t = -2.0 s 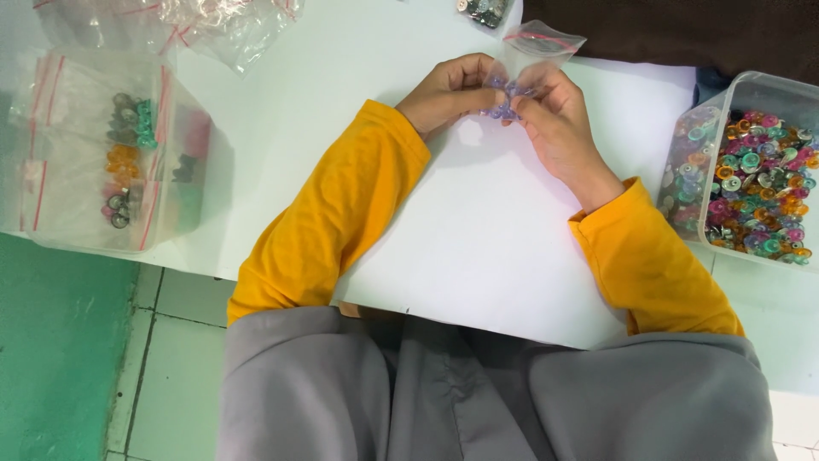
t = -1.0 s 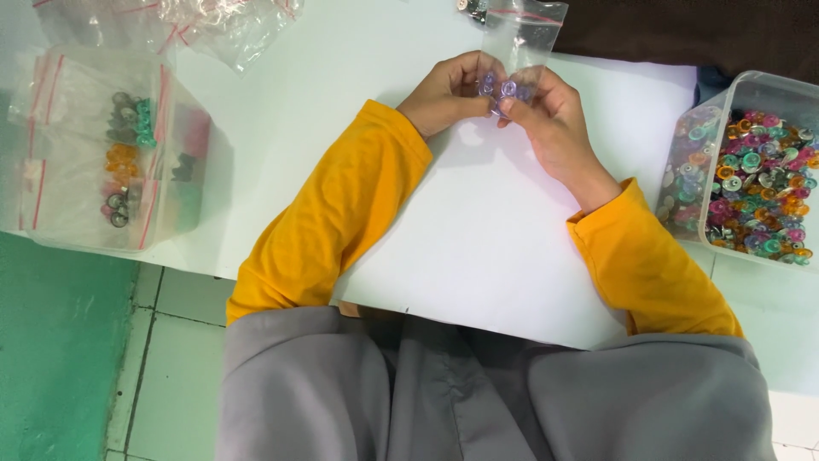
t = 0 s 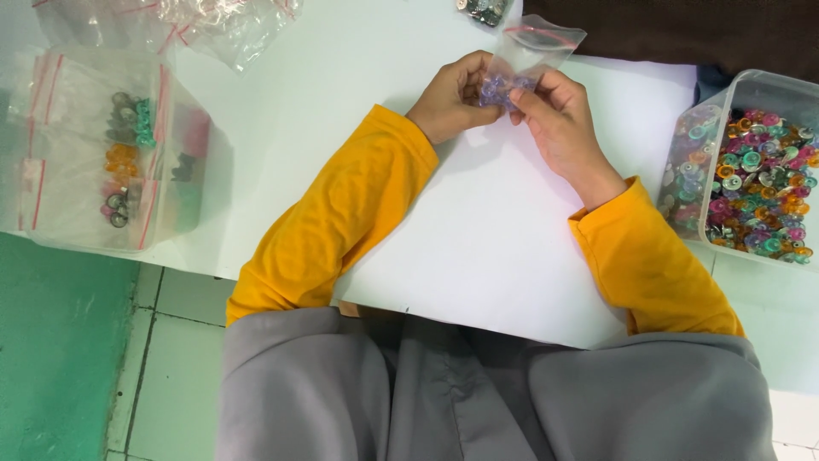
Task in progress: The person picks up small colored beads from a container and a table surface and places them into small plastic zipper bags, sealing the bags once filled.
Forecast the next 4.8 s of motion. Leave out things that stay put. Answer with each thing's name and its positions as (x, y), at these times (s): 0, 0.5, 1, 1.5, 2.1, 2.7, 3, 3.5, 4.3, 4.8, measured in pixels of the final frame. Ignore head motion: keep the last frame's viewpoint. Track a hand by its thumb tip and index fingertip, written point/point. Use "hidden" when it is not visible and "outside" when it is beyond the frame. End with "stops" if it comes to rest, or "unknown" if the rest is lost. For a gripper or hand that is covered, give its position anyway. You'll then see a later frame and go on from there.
left hand: (502, 113)/(509, 80) (516, 110)/(511, 88) (515, 97)/(507, 101) (511, 97)/(507, 95) (513, 91)/(509, 87) (511, 85)/(499, 97) (512, 88)/(508, 91) (507, 90)/(500, 89) (504, 90)/(487, 89) (500, 92)/(497, 102)
right hand: (513, 92)/(516, 92) (520, 94)/(522, 67) (523, 89)/(532, 72) (514, 107)/(523, 88) (537, 82)/(533, 75) (527, 85)/(526, 83) (523, 89)/(521, 81) (530, 83)/(526, 75) (523, 93)/(525, 62) (517, 97)/(524, 58)

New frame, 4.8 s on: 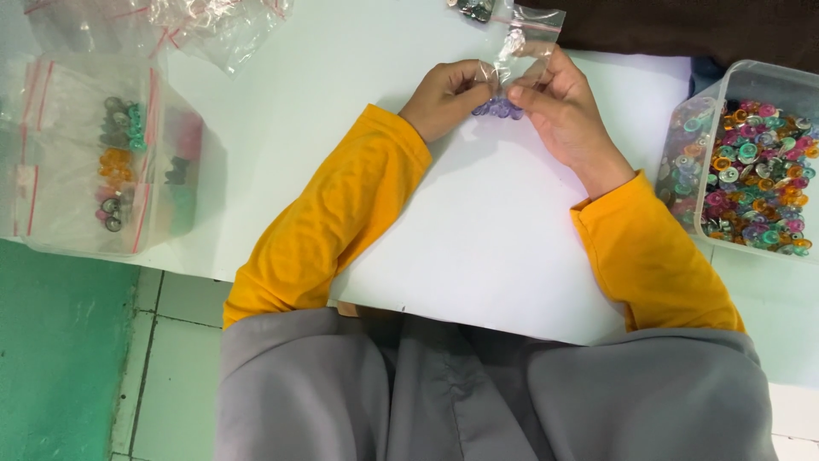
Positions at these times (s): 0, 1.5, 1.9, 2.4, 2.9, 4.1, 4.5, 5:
small zipper bag of purple beads: (516, 64) (519, 75) (515, 87) (507, 72) (516, 65) (486, 131) (473, 131) (479, 133)
left hand: (493, 88)/(490, 98) (501, 96)/(494, 93) (498, 95)/(493, 87) (487, 85)/(493, 70) (489, 85)/(490, 75) (474, 99)/(465, 104) (467, 95)/(452, 103) (466, 98)/(450, 110)
right hand: (510, 92)/(516, 54) (514, 94)/(531, 54) (521, 93)/(525, 55) (515, 82)/(528, 55) (521, 83)/(525, 51) (499, 108)/(501, 104) (501, 101)/(514, 107) (503, 101)/(510, 101)

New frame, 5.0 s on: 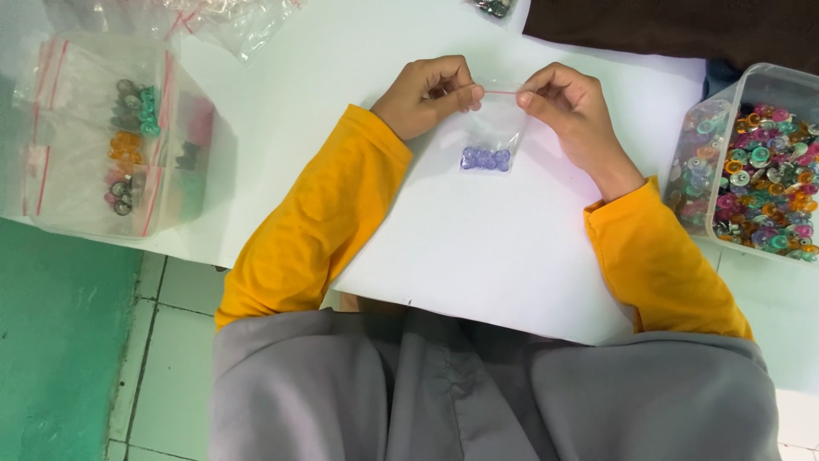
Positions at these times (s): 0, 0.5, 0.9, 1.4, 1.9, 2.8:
small zipper bag of purple beads: (493, 128) (497, 137) (497, 144) (496, 146) (490, 144) (454, 169)
left hand: (483, 92)/(465, 104) (492, 103)/(477, 111) (496, 109)/(484, 117) (498, 112)/(482, 119) (493, 113)/(470, 115) (452, 139)/(442, 147)
right hand: (518, 97)/(525, 97) (509, 107)/(517, 107) (503, 111)/(510, 110) (502, 112)/(509, 116) (504, 113)/(523, 118) (464, 146)/(460, 131)

